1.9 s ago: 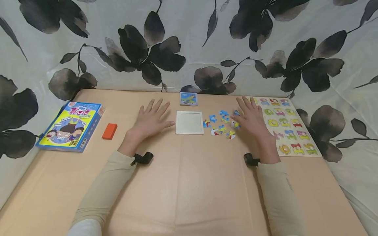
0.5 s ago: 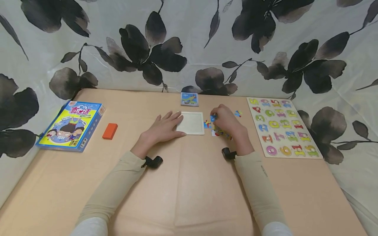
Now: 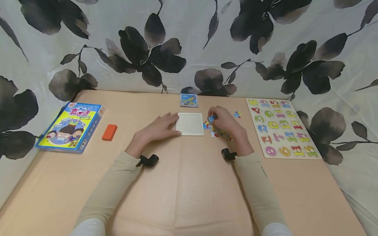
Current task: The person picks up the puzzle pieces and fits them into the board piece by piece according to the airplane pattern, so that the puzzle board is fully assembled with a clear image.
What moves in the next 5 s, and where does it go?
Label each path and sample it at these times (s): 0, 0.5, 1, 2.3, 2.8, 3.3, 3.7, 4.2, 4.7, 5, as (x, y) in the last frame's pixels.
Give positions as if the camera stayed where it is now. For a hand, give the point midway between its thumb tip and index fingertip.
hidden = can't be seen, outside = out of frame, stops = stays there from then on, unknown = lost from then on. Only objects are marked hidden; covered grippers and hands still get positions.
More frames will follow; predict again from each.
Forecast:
blue corner puzzle piece: (211, 119) (195, 119) (185, 118) (181, 117) stops
blue edge puzzle piece: (223, 115) (223, 115) (223, 115) (223, 115) (223, 115) (223, 115) (222, 114) (222, 113) (208, 110) (197, 113)
right hand: (211, 120) (194, 114) (185, 114) (183, 119) (198, 114) (220, 110) (223, 113) (221, 111) (208, 108) (198, 110)

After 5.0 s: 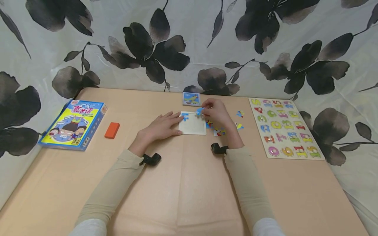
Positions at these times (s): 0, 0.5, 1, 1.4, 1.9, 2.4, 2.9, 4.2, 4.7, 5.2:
blue edge puzzle piece: (200, 112) (189, 115) (189, 116) (189, 116) (190, 116) (192, 116) stops
blue puzzle piece with red and yellow tail: (209, 124) hidden hidden hidden hidden hidden (209, 125) (203, 115) (200, 118) (199, 118)
right hand: (201, 109) (191, 111) (192, 113) (192, 114) (193, 116) (197, 116) (207, 125) (202, 111) (199, 114) (198, 114)

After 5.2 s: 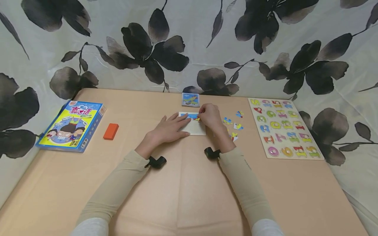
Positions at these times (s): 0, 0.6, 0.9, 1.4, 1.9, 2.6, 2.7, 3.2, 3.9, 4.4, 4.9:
right hand: (197, 114) (198, 115) (198, 117) (198, 119) (199, 120) (202, 117) (202, 118) (214, 118) (231, 119) (239, 115) (228, 121)

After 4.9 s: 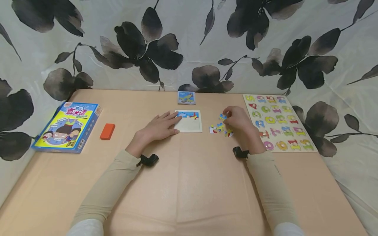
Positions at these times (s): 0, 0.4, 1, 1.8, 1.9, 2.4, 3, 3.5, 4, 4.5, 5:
blue puzzle piece with yellow patch: (223, 117) (221, 119) (220, 117) (200, 120) (197, 120) (184, 121) stops
right hand: (223, 117) (223, 120) (222, 118) (202, 116) (199, 116) (187, 118) (184, 119) stops

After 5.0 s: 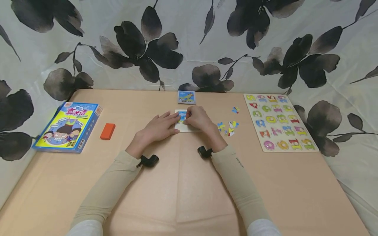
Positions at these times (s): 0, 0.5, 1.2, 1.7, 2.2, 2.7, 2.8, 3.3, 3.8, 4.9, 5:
blue and yellow fuselage puzzle piece: (221, 127) (221, 127) (221, 127) (221, 127) (221, 127) (220, 127) (220, 127) (215, 120) (205, 115) (186, 120) (186, 120)
right hand: (184, 121) (185, 121) (198, 116) (214, 112) (221, 123) (219, 128) (219, 128) (216, 117) (205, 111) (187, 116) (187, 116)

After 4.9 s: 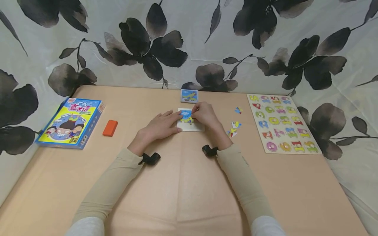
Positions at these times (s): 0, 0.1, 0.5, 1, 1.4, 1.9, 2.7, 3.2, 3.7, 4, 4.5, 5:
blue puzzle piece with orange tip: (239, 110) (239, 110) (239, 110) (239, 110) (239, 110) (239, 110) (238, 109) (237, 111) (234, 110) (231, 110) (217, 107) (202, 114)
right hand: (190, 115) (190, 115) (190, 115) (193, 116) (194, 116) (199, 112) (239, 108) (237, 110) (235, 109) (231, 107) (217, 106) (204, 110)

